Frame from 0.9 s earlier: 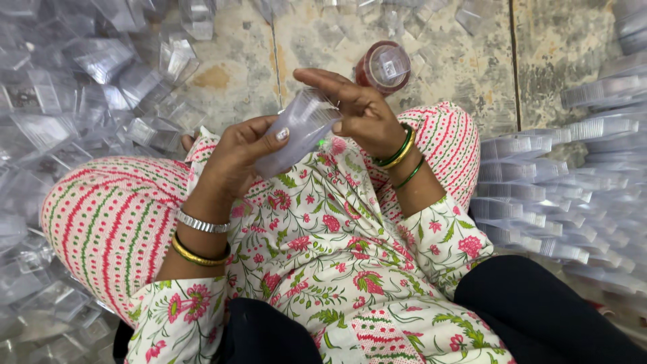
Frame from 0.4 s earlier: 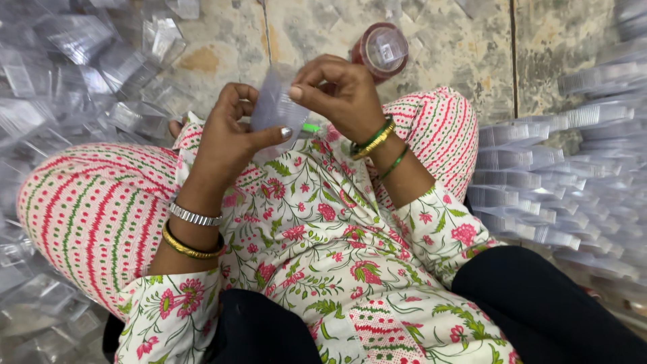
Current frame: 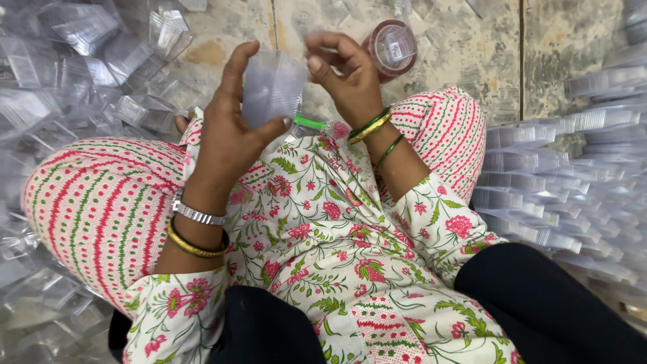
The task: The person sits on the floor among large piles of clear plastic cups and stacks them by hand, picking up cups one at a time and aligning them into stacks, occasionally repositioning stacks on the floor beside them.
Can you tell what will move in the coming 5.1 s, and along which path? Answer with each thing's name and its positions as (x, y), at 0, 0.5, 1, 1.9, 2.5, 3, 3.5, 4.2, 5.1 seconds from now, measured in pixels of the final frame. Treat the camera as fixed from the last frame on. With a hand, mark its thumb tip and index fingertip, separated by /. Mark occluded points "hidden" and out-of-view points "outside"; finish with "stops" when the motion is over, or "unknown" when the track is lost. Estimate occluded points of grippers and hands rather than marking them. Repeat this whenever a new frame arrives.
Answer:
stack of clear plastic cups: (273, 93) (254, 86) (257, 89) (258, 83) (263, 83) (262, 85) (276, 94) (259, 99) (283, 110)
green-handled knife: (308, 122) (292, 126) (316, 56) (282, 79) (316, 48) (307, 58) (320, 88) (302, 98) hidden
left hand: (287, 123)/(250, 38) (277, 110)/(221, 42) (279, 105)/(219, 48) (286, 104)/(225, 51) (289, 106)/(223, 49) (291, 107)/(222, 45) (267, 92)/(252, 52) (182, 68)/(272, 63) (201, 71)/(267, 63)
right hand: (316, 78)/(314, 66) (299, 123)/(303, 119) (316, 70)/(315, 48) (302, 95)/(298, 69) (316, 63)/(318, 64) (313, 74)/(311, 52) (327, 70)/(302, 66) (303, 112)/(292, 67) (319, 111)/(317, 39)

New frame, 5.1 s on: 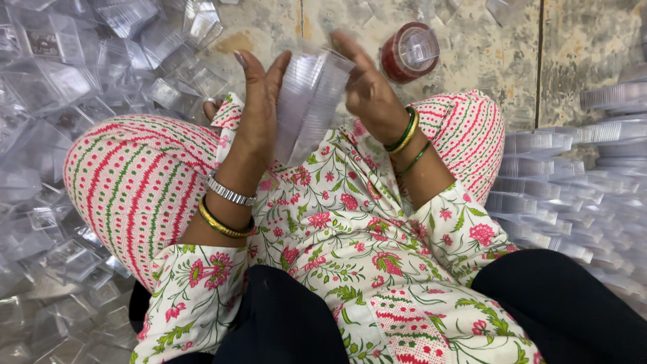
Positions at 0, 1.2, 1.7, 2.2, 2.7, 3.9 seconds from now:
stack of clear plastic cups: (308, 103) (335, 84) (340, 81) (341, 80) (342, 78) (355, 69)
left hand: (236, 59)/(294, 57) (294, 83)/(311, 80) (293, 82)/(314, 91) (300, 86)/(315, 96) (303, 87)/(320, 97) (311, 98)/(322, 104)
right hand: (343, 105)/(345, 36) (354, 100)/(345, 85) (360, 98)/(344, 60) (359, 98)/(347, 59) (361, 96)/(351, 54) (377, 85)/(355, 45)

